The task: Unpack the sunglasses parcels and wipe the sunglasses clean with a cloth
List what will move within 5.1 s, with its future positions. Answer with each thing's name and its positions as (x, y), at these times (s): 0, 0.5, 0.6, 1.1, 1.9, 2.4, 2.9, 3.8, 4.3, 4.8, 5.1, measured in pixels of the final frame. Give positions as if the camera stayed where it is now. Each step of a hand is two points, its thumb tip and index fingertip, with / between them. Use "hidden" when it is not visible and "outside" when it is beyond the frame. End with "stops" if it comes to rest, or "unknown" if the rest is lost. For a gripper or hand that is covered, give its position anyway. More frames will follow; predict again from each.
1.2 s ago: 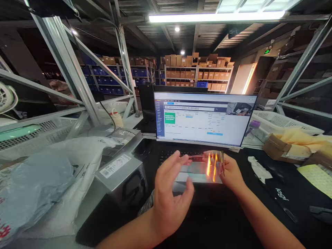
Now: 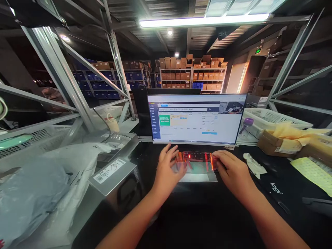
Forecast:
red mirrored sunglasses: (195, 162) (193, 158) (187, 157) (191, 158) (195, 161) (197, 159) (206, 152) (184, 172) (191, 153) (202, 145) (198, 144)
small translucent plastic bag with blue mark: (155, 214) (155, 214) (155, 214) (155, 214) (160, 198) (166, 189) (169, 181) (163, 178) (152, 181) stops
small white cloth: hidden hidden hidden hidden hidden hidden hidden hidden hidden (167, 190) (156, 195)
left hand: (186, 165)/(178, 147) (182, 159)/(181, 160) (181, 158)/(179, 157) (183, 161)/(180, 159) (160, 200)/(155, 207) (161, 196)/(163, 198) (155, 190)/(158, 189) (162, 176)/(166, 179) (168, 182)/(167, 188) (164, 192)/(163, 196) (150, 189)/(156, 186)
right hand: (217, 159)/(211, 159) (219, 159)/(215, 165) (213, 164)/(206, 166) (206, 157)/(204, 154) (212, 161)/(205, 159) (210, 157)/(210, 150) (224, 150)/(224, 146) (194, 176)/(196, 176) (210, 159)/(209, 158) (219, 153)/(218, 153) (216, 159)/(216, 161)

